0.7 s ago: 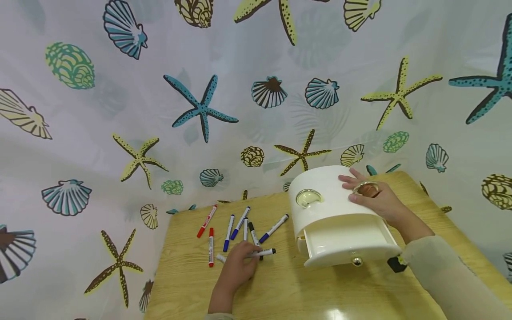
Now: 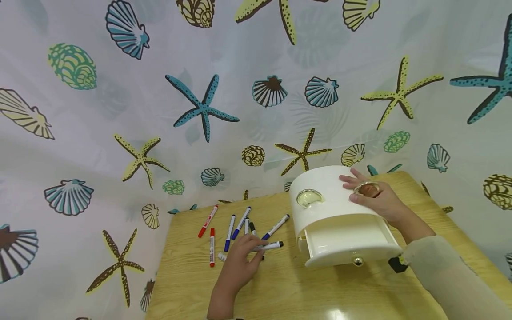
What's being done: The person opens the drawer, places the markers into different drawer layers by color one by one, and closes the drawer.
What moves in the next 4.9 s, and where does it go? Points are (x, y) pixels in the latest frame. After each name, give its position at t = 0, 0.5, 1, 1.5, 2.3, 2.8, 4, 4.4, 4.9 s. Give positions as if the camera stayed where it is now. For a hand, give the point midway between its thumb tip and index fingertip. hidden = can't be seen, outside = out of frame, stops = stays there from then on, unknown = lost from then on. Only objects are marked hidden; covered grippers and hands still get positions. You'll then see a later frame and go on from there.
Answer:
black-capped white marker: (264, 247) (270, 243) (271, 242) (276, 241) (289, 244) (295, 240) (323, 237) (331, 235) (338, 233)
left hand: (269, 244) (274, 241) (275, 240) (280, 240) (292, 242) (298, 239) (323, 235) (331, 234) (339, 231)

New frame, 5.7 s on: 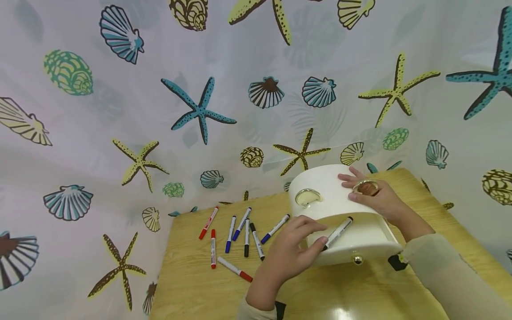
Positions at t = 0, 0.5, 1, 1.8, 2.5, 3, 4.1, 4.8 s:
left hand: (325, 232) (316, 232) (306, 231) (300, 233) (296, 235) (294, 238) (281, 237) (271, 232)

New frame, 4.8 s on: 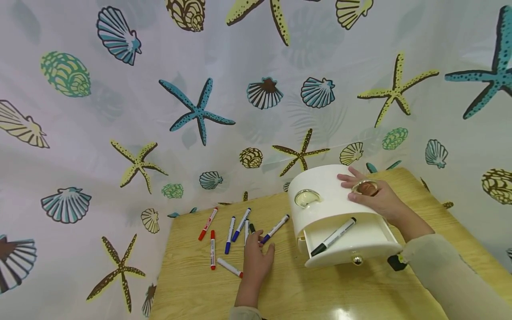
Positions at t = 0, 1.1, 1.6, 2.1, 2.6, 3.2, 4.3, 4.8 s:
black-capped white marker: (253, 230) (257, 242) (257, 242) (257, 241) (258, 241) (260, 234) (271, 222) (284, 223)
left hand: (271, 233) (264, 234) (261, 236) (262, 240) (262, 242) (262, 237) (273, 226) (281, 230)

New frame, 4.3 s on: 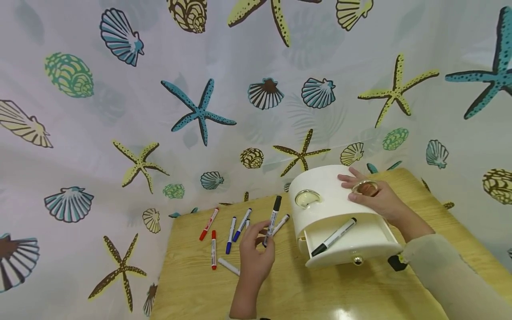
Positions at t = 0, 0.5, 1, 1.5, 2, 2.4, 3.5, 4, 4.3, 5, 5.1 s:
black-capped white marker: (272, 221) (284, 222) (302, 228) (318, 228) (329, 231) (333, 231) (352, 236) stops
left hand: (274, 226) (282, 230) (296, 235) (311, 235) (320, 237) (323, 236) (331, 229) (303, 227) (290, 228) (278, 232) (275, 232)

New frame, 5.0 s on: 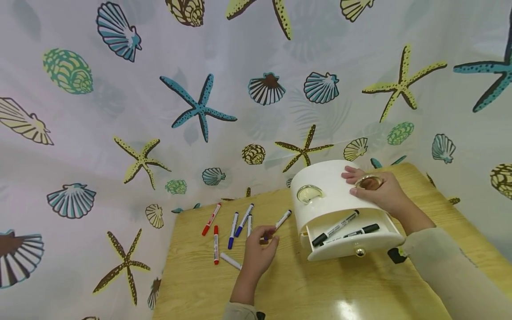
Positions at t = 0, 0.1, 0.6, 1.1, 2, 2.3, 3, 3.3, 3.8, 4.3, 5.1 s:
black-capped white marker: (250, 228) (250, 228) (250, 228) (249, 231) (253, 231) (256, 229) (258, 220) (262, 218) (263, 216) (272, 215) (297, 216)
left hand: (279, 229) (276, 229) (263, 227) (256, 228) (255, 232) (258, 230) (262, 224) (265, 223) (266, 221) (274, 220) (295, 223)

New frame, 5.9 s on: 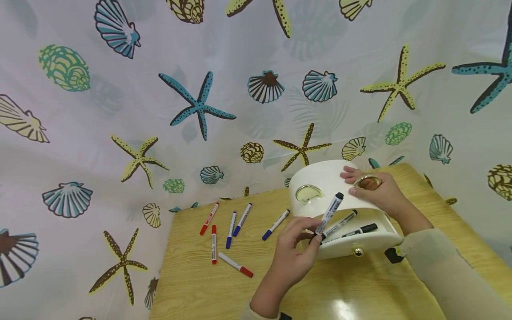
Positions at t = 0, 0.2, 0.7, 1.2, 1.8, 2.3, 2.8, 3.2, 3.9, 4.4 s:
black-capped white marker: (326, 219) (343, 230) (348, 224) stops
left hand: (319, 227) (321, 230) (322, 231) (329, 244) (331, 256) (349, 270) (355, 266) (361, 261) (364, 254) (368, 254)

